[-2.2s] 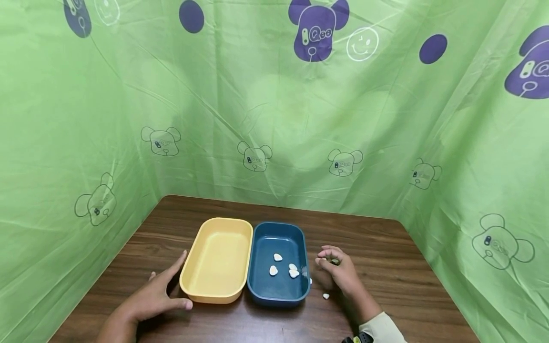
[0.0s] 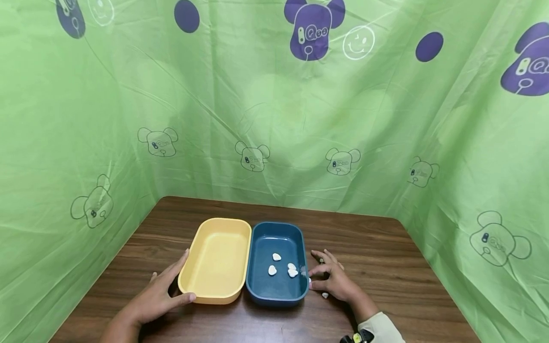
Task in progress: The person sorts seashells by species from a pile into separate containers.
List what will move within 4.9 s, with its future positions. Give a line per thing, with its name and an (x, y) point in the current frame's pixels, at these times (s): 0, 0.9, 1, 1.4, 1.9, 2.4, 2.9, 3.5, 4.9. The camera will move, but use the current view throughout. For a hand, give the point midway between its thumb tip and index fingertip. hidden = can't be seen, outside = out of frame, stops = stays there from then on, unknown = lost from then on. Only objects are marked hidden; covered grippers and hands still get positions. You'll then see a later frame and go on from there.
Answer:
white heart-shaped seashell: (310, 281) (310, 270) (310, 268) (314, 260) (316, 256) (317, 251) (313, 247) (304, 246) (294, 265)
right hand: (307, 286) (309, 274) (309, 273) (313, 265) (314, 260) (315, 255) (311, 249) (302, 248) (308, 246)

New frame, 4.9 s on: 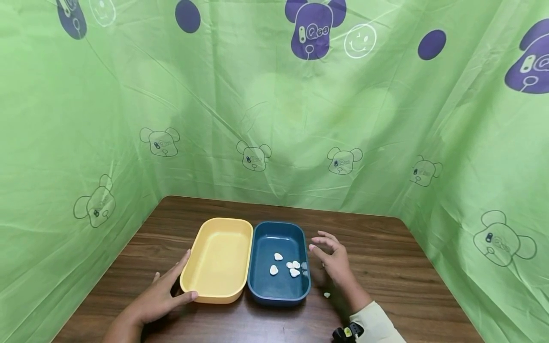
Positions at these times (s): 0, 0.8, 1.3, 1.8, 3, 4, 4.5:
small pale seashell: (333, 257) (333, 257) (333, 257) (334, 255) (334, 257) (337, 244) (326, 229)
right hand: (310, 245) (328, 244) (335, 248) (336, 255) (335, 260) (337, 247) (325, 232)

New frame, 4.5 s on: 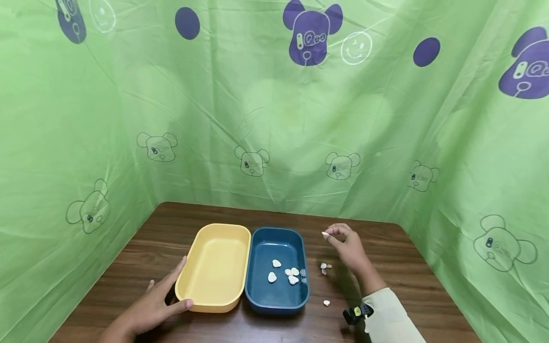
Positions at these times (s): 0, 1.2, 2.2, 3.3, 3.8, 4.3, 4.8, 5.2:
small pale seashell: (325, 234) (268, 241) (235, 287) stops
right hand: (324, 237) (266, 244) (235, 260) (265, 250) (290, 244) (314, 244) (323, 251) (325, 256)

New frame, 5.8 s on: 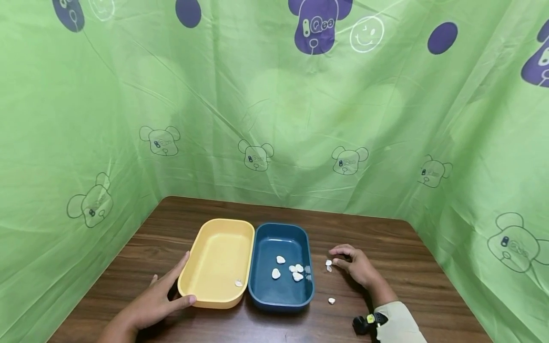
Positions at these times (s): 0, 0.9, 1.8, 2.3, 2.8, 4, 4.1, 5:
small white pointed seashell: (329, 263) (328, 262) (329, 259) (330, 255) (329, 248) (306, 239) (303, 239) (259, 244)
right hand: (330, 259) (327, 263) (328, 263) (329, 259) (329, 252) (304, 243) (300, 243) (256, 248)

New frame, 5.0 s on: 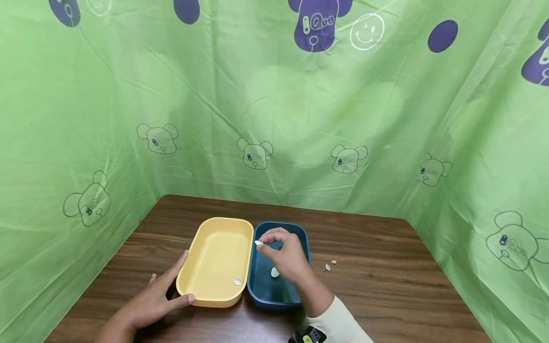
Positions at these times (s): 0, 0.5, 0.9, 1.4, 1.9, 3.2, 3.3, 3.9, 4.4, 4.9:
small white pointed seashell: (258, 243) (241, 246) (231, 268) stops
right hand: (255, 247) (236, 251) (238, 247) (252, 240) (269, 238) (314, 258) (321, 260) (329, 271) (329, 289) (331, 294)

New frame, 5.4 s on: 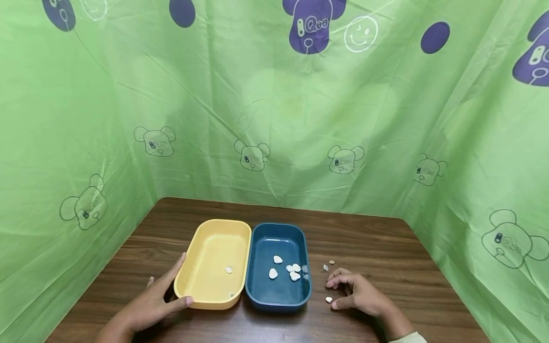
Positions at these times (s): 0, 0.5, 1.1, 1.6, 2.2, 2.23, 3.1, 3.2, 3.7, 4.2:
small white rounded seashell: (329, 299) (329, 299) (328, 298) (328, 298) (328, 297) (328, 298) (327, 283) (327, 277) (313, 257) (291, 254)
right hand: (330, 300) (327, 303) (326, 303) (325, 303) (325, 303) (325, 303) (325, 290) (325, 285) (312, 264) (288, 260)

